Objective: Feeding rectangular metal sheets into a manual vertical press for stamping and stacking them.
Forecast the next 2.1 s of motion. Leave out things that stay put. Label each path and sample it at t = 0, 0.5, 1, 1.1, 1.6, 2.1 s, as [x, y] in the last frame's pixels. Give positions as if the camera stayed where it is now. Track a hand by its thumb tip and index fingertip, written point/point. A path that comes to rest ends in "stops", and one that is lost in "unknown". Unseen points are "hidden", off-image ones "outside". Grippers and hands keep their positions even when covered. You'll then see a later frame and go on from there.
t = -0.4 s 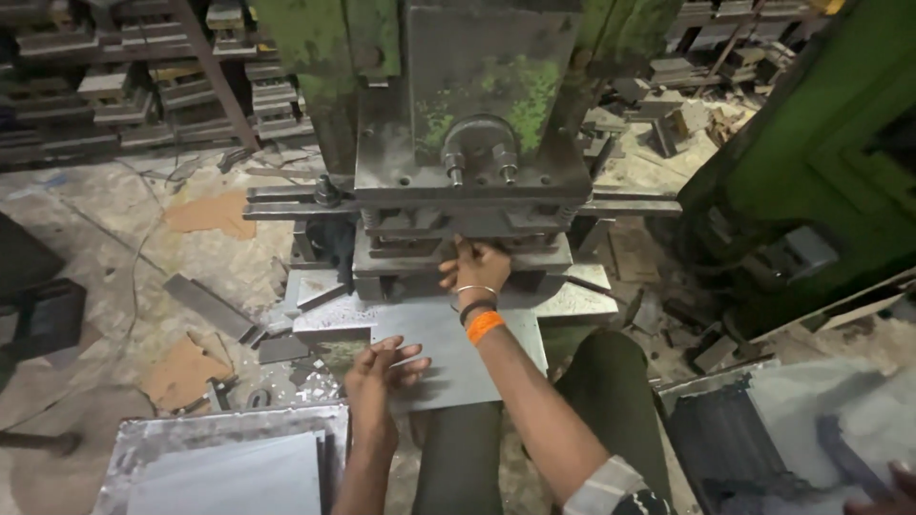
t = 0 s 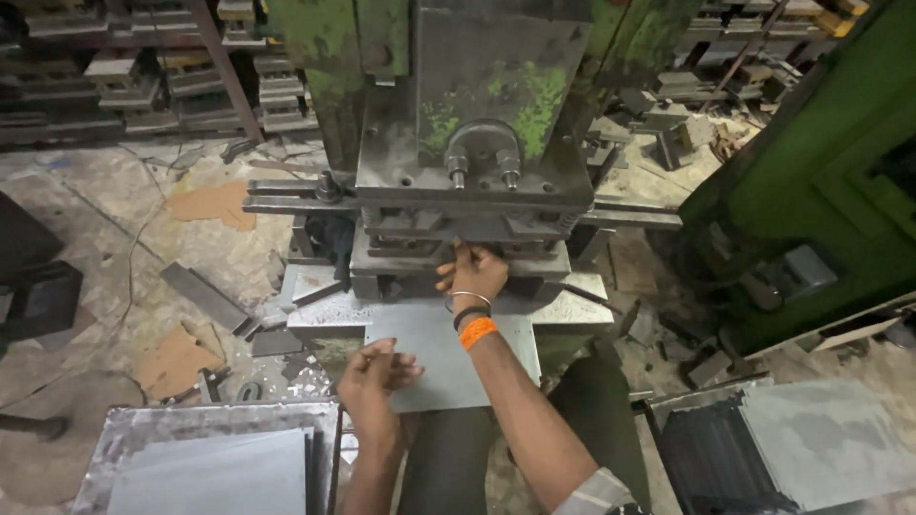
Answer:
gray rectangular metal sheet: [477, 227] [461, 228] [465, 232] [472, 233] [436, 354] outside
right hand: [461, 245]/[451, 256] [446, 245]/[442, 251] [454, 249]/[453, 252] [460, 248]/[457, 253] [438, 401]/[435, 427] outside

